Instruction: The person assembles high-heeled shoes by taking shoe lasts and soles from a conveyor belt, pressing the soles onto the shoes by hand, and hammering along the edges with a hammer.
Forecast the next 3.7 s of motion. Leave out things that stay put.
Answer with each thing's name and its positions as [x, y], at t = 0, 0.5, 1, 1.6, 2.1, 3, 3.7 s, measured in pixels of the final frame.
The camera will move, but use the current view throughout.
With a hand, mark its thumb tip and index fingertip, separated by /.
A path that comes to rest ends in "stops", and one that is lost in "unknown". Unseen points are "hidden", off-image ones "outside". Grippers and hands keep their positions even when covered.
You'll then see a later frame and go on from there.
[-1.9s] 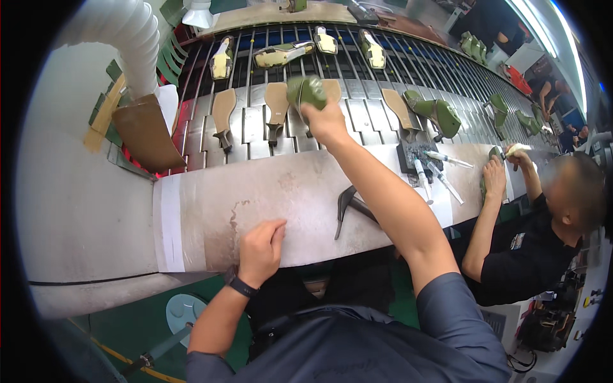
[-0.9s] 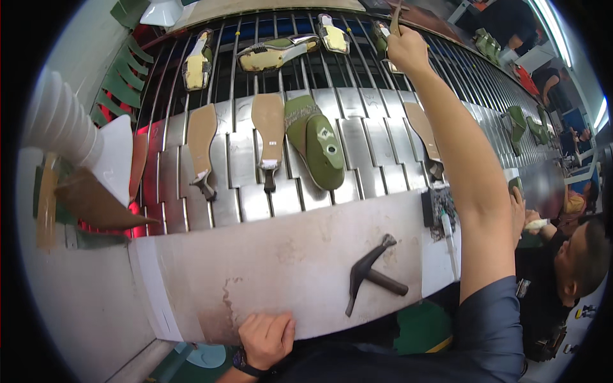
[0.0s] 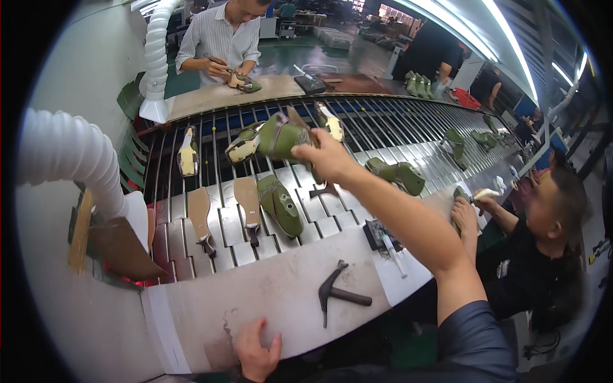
tan sole with heel: [305, 129] [270, 308] [273, 301] [274, 302] [276, 299] [318, 335] [301, 380]
green last with silver-strapped upper: [283, 139] [215, 337] [218, 337] [220, 344] [217, 341] [255, 353] outside
left hand: [277, 337]/[261, 320] [242, 346]/[220, 330] [218, 338]/[211, 325] [222, 349]/[214, 331] [218, 348]/[210, 328] [223, 335]/[214, 300] outside/[265, 347]
right hand: [293, 151]/[305, 139] [283, 314]/[272, 307] [281, 289]/[269, 302] [287, 302]/[284, 313] [289, 320]/[290, 307] [321, 351]/[314, 345] [312, 382]/outside

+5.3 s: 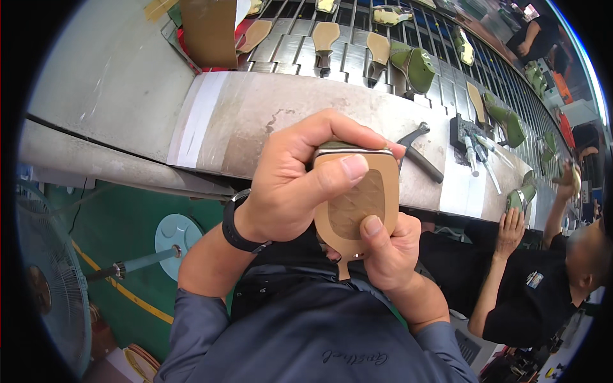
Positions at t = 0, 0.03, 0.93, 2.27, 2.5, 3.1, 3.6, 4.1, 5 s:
tan sole with heel: [355, 206] [357, 207] [399, 163] [347, 228] [323, 235] [292, 204] [275, 191] [296, 184] [307, 189]
green last with silver-strapped upper: [347, 149] [349, 150] [355, 164] [330, 192] [332, 194] [323, 181] [310, 171] [325, 164] [307, 164]
left hand: [368, 167]/[372, 129] [369, 172]/[375, 130] [361, 64]/[403, 84] [340, 191]/[328, 185] [327, 186]/[293, 185] [289, 144]/[266, 138] [241, 122]/[235, 125] [267, 112]/[255, 117] [192, 104]/[260, 123]
right hand: [363, 214]/[336, 223] [366, 213]/[338, 221] [424, 147]/[381, 151] [346, 242]/[342, 251] [322, 247]/[335, 253] [316, 224]/[331, 228] [308, 202]/[322, 206] [322, 191]/[340, 195] [357, 203]/[362, 179]

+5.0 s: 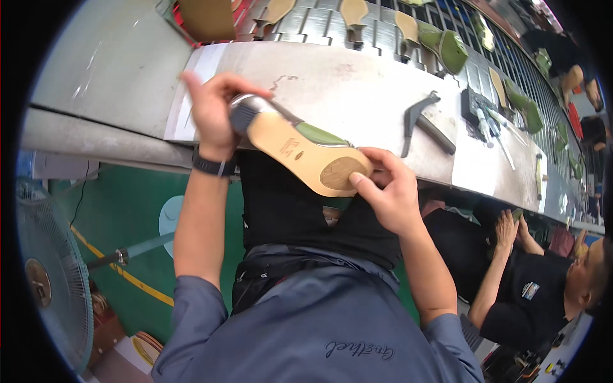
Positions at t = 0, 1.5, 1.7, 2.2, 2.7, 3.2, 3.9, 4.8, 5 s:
tan sole with heel: [302, 156] [310, 158] [326, 146] [347, 139] [347, 141] [350, 140] [355, 140] [351, 146] [337, 127]
green last with silver-strapped upper: [302, 129] [293, 137] [304, 143] [325, 136] [326, 137] [327, 135] [335, 137] [329, 135] [318, 126]
left hand: [178, 73]/[251, 88] [272, 59]/[324, 86] [320, 45]/[343, 68] [331, 44]/[352, 61] [334, 43]/[351, 60] [342, 46]/[353, 58] [345, 46]/[354, 59] [353, 53]/[354, 60] [315, 68]/[307, 55]
right hand: [359, 173]/[364, 147] [325, 130]/[311, 102] [340, 96]/[327, 74] [337, 91]/[350, 105] [330, 85]/[346, 103] [334, 103]/[352, 110] [335, 99]/[346, 95] [327, 99]/[331, 89] [320, 116]/[335, 94]

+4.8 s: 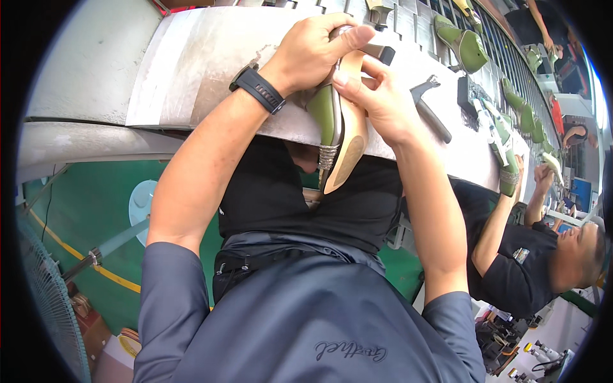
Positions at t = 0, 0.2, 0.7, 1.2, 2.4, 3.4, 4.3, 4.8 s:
tan sole with heel: [351, 129] [339, 108] [334, 118] [331, 115] [358, 105] [363, 108] [372, 105] [368, 108]
green last with silver-strapped upper: [327, 115] [317, 105] [326, 93] [324, 89] [343, 82] [357, 90] [363, 90] [364, 90]
black cobbler's hammer: [427, 105] [427, 105] [427, 105] [427, 105] [427, 105] [451, 89] [450, 81] [433, 116]
left hand: [366, 26]/[359, 34] [322, 38]/[309, 21] [307, 141]/[310, 97] [315, 138]/[315, 96] [330, 112]/[331, 63] [359, 117]/[379, 51] stops
right hand: [333, 76]/[331, 63] [324, 94]/[335, 69] [324, 123]/[338, 61] [332, 116]/[337, 62] [374, 89]/[408, 53] [416, 67]/[414, 62] [426, 57]/[419, 58] [398, 103]/[408, 84]

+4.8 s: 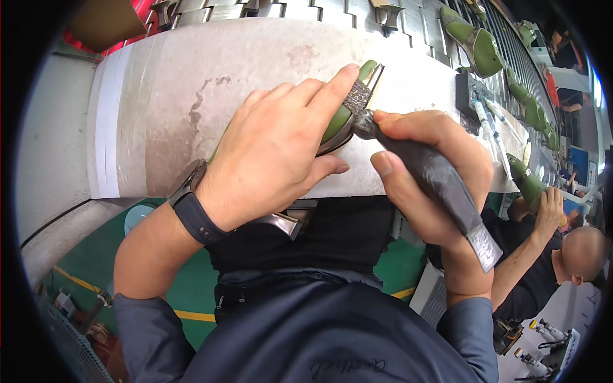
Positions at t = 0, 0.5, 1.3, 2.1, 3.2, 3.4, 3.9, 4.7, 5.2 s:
tan sole with heel: [340, 149] [313, 164] [298, 175] [303, 165] [387, 131] [415, 151] [330, 226] [304, 163] [311, 161]
green last with silver-strapped upper: [333, 124] [312, 128] [310, 128] [320, 114] [335, 138] [270, 143] [260, 185] [260, 142] [258, 145]
black cobbler's hammer: [426, 174] [364, 224] [354, 224] [449, 174] [515, 272] [514, 267] [435, 253] [385, 188] [393, 213]
left hand: [330, 159]/[352, 67] [311, 133]/[336, 76] [316, 128]/[328, 87] [343, 139]/[348, 57] [395, 158]/[443, 41] [398, 182]/[470, 88] [361, 239]/[322, 220] [322, 193]/[285, 161] [324, 194]/[289, 161]
right hand: [378, 152]/[392, 125] [331, 190]/[348, 166] [312, 203]/[330, 179] [430, 149]/[441, 120] [529, 300]/[553, 251] [494, 300]/[516, 256] [402, 269]/[389, 246] [377, 176]/[357, 160] [357, 217]/[353, 192]

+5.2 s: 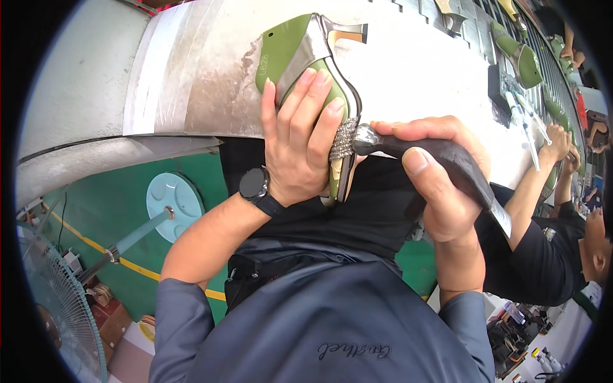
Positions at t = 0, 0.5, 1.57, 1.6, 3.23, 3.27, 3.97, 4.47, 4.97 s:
tan sole with heel: [359, 107] [357, 110] [355, 93] [354, 93] hidden hidden [358, 103] [350, 100] [225, 69]
green last with silver-strapped upper: [311, 86] [313, 87] [313, 79] [312, 79] hidden hidden [314, 78] [306, 77] [258, 24]
black cobbler's hammer: [436, 161] [415, 229] [444, 137] [443, 137] [402, 43] [402, 43] [513, 146] [428, 137] [448, 88]
left hand: [366, 147]/[341, 97] [359, 141]/[340, 95] [344, 135]/[343, 111] [344, 135]/[344, 112] unknown
right hand: [403, 151]/[401, 127] [373, 217]/[377, 195] [413, 133]/[407, 112] [413, 133]/[406, 112] outside/[376, 18] outside/[379, 20] [568, 154]/[543, 110] [455, 114]/[426, 109] [417, 104]/[385, 86]

